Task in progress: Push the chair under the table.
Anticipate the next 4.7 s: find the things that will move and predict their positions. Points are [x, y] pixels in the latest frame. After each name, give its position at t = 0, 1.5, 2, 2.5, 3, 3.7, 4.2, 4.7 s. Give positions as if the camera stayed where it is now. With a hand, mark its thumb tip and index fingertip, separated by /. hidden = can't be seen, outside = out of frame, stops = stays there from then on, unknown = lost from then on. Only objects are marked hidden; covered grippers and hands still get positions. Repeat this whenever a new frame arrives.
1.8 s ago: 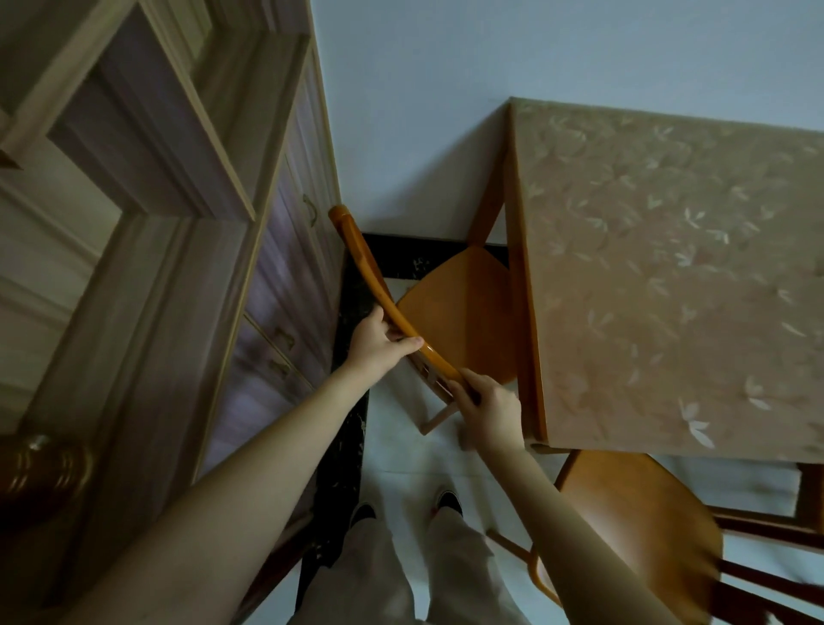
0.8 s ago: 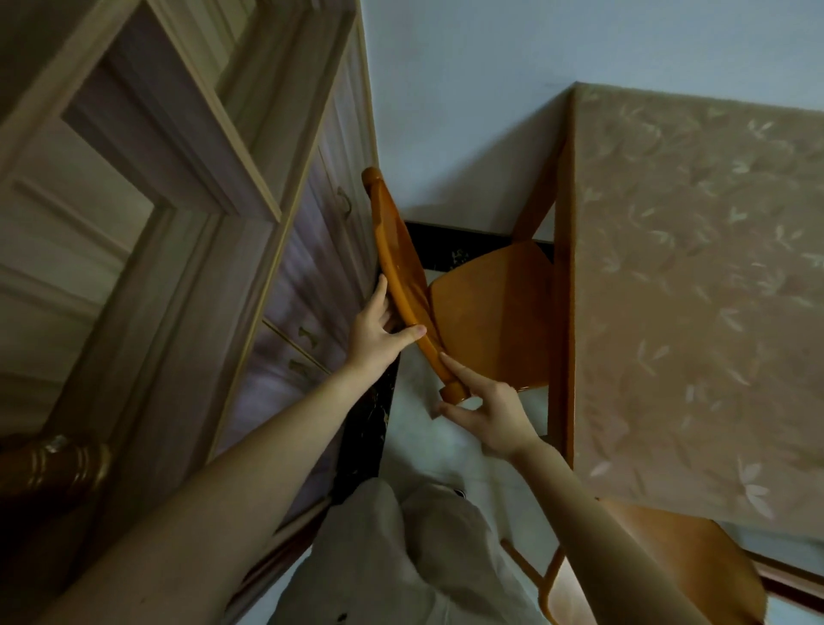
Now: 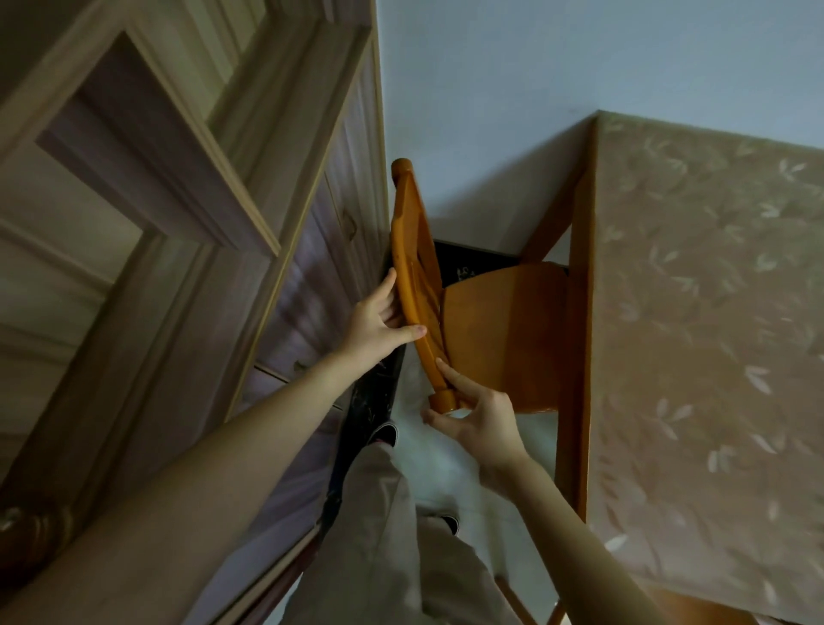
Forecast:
wooden slat-back chair: [457, 316] [501, 238] [513, 216] [512, 219] [531, 278] stops
left hand: [423, 336]/[392, 274] [482, 228]/[460, 176] [499, 207]/[483, 158] [494, 201]/[489, 160] [584, 235]/[596, 183] outside/[713, 598] outside unknown
right hand: [423, 412]/[441, 359] [470, 286]/[492, 254] [484, 261]/[506, 232] [486, 262]/[507, 233] [634, 296]/[653, 261] outside outside unknown

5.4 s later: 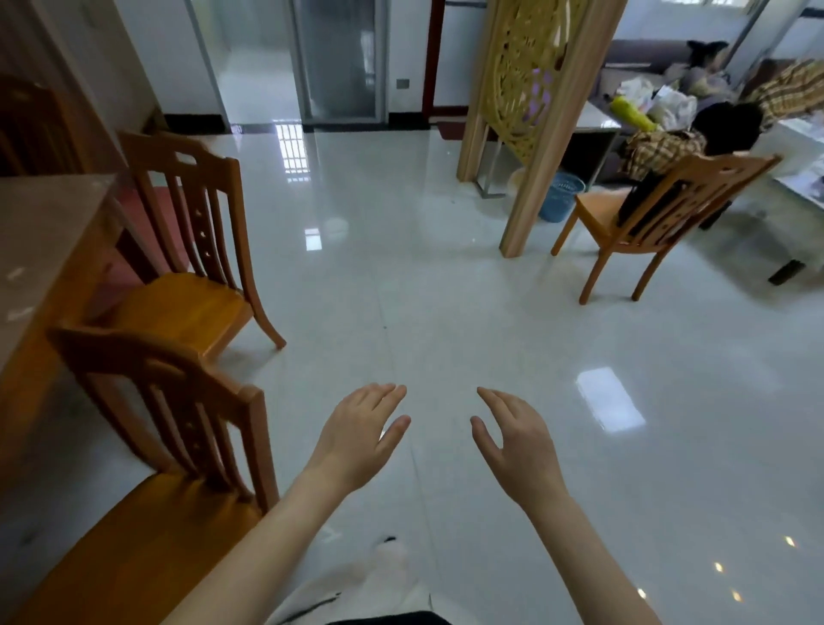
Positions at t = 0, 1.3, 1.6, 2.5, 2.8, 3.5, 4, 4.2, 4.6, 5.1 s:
wooden slat-back chair: [167, 483] [167, 483] [167, 483] [162, 496] [168, 479] [183, 498] [193, 505] [183, 513] [132, 544] [83, 560]
left hand: [407, 415]/[401, 392] [230, 292]/[196, 309] [167, 332]/[128, 346] [188, 327]/[178, 351] [199, 325]/[200, 340] [240, 366]/[238, 381] [258, 390]/[253, 409] [247, 405]/[240, 424] [173, 474]/[158, 493] [68, 516]/[51, 536]
right hand: [477, 418]/[481, 395] [231, 256]/[208, 264] [167, 296]/[130, 308] [156, 330]/[147, 349] [180, 323]/[172, 339] [228, 354]/[218, 363] [246, 381]/[238, 391] [233, 394]/[227, 403] [166, 447]/[164, 450] [72, 484]/[75, 480]

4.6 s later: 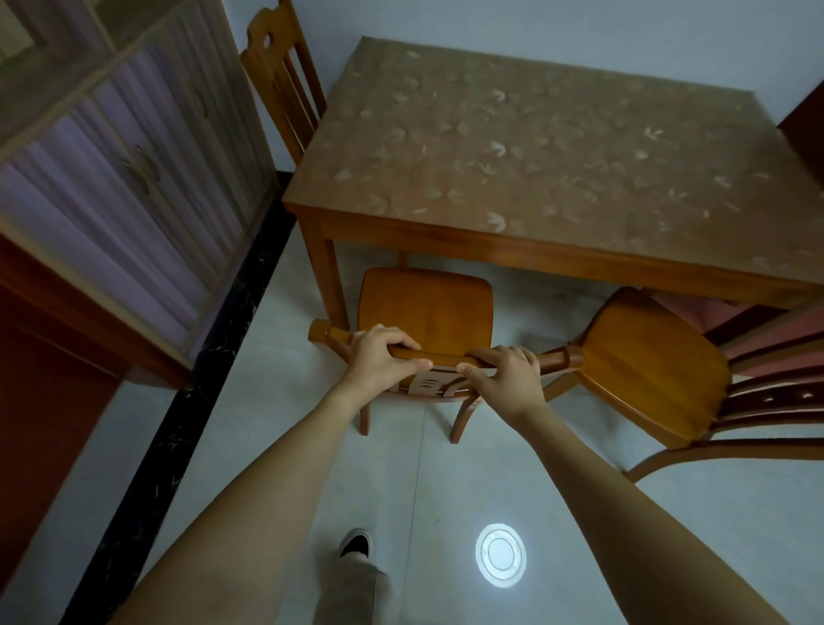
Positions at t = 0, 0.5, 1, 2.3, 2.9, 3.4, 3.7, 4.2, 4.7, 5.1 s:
wooden slat-back chair: [429, 338] [430, 309] [438, 300] stops
left hand: [432, 362]/[420, 352] [425, 296]/[415, 289] [440, 261]/[428, 256] [405, 314]/[416, 280] [498, 546]/[510, 485] outside outside outside outside outside
right hand: [462, 357]/[465, 355] [447, 295]/[457, 297] [461, 262]/[469, 263] [467, 332]/[484, 302] [595, 611]/[617, 560] outside outside outside outside outside

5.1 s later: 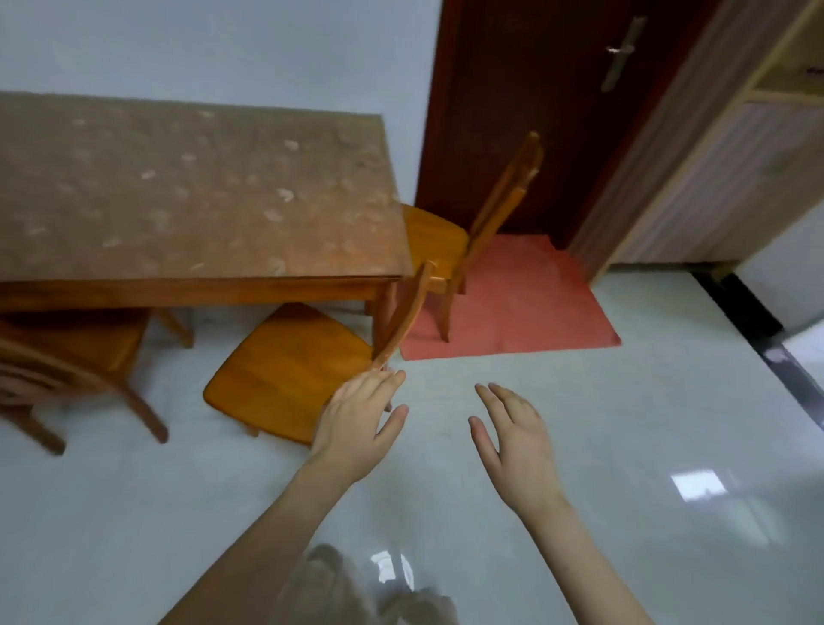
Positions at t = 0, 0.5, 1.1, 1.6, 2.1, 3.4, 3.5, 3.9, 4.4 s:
wooden slat-back chair: [315, 367] [315, 367] [327, 374] [328, 365] [322, 363] [256, 392] [250, 387] [232, 362] [212, 329]
left hand: [404, 403]/[402, 376] [386, 343]/[373, 336] [414, 326]/[393, 325] [404, 326]/[395, 329] [385, 336]/[376, 341] [218, 420]/[215, 414] [211, 412]/[208, 406] [186, 361]/[185, 356] [165, 311]/[166, 308]
right hand: [478, 414]/[480, 389] [413, 328]/[407, 312] [418, 316]/[399, 309] [415, 307]/[408, 311] [403, 317]/[396, 323] [248, 407]/[260, 413] [238, 401]/[250, 408] [216, 357]/[240, 352] [198, 316]/[216, 314]

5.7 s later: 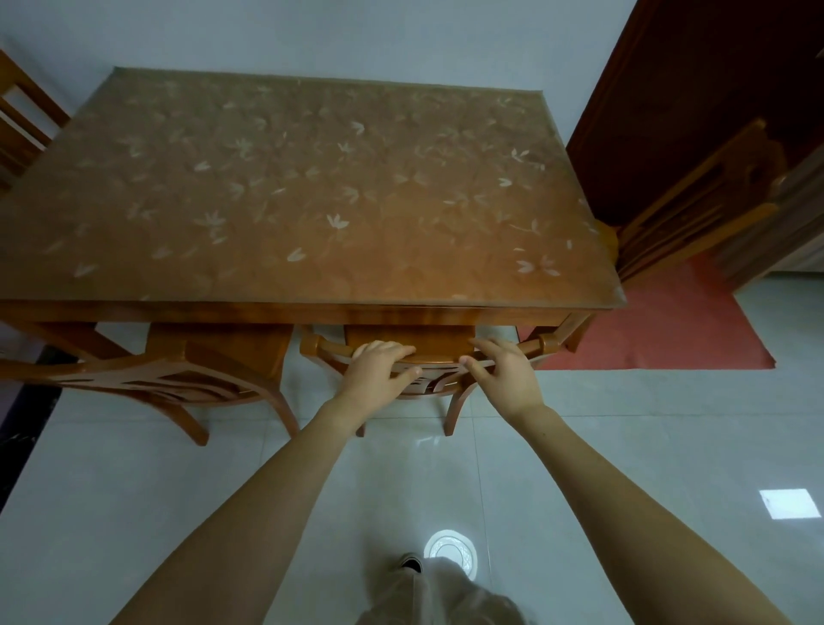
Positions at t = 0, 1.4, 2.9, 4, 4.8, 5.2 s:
wooden slat-back chair: [422, 361] [616, 245] stops
wooden slat-back chair: [663, 232] [663, 232] [663, 232] [668, 196] [653, 195] [649, 189]
left hand: [420, 365]/[415, 343] outside outside [787, 161]/[762, 176] [778, 159]/[761, 169] [769, 145]/[753, 159]
right hand: [464, 357]/[470, 341] outside outside [791, 150]/[760, 158] [778, 149]/[757, 155] [771, 132]/[748, 141]

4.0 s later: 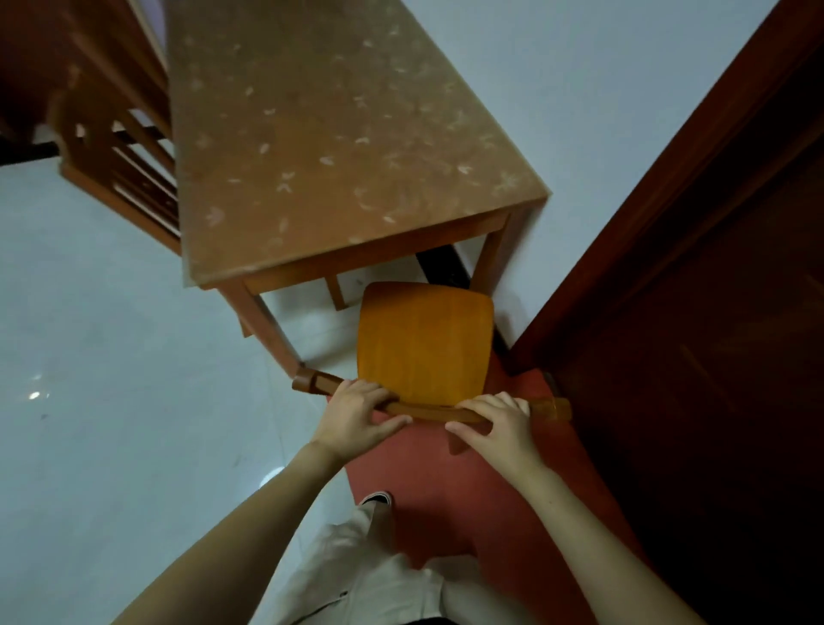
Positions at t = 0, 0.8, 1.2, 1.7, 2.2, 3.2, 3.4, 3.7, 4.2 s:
wooden slat-back chair: [427, 361] [436, 356] [440, 346] [437, 354] [437, 368] [424, 343] [423, 342] [420, 341] [411, 321]
left hand: [412, 415]/[399, 404] [425, 409]/[409, 395] [441, 384]/[419, 376] [441, 404]/[415, 399] [444, 454]/[419, 432] [449, 393]/[424, 386] [447, 386]/[421, 384] [442, 382]/[415, 381] [407, 340]/[386, 337]
right hand: [444, 422]/[452, 406] [456, 413]/[463, 406] [476, 385]/[478, 379] [474, 407]/[477, 396] [476, 456]/[487, 439] [480, 388]/[485, 378] [479, 382]/[485, 372] [473, 378]/[480, 368] [438, 342]/[450, 339]

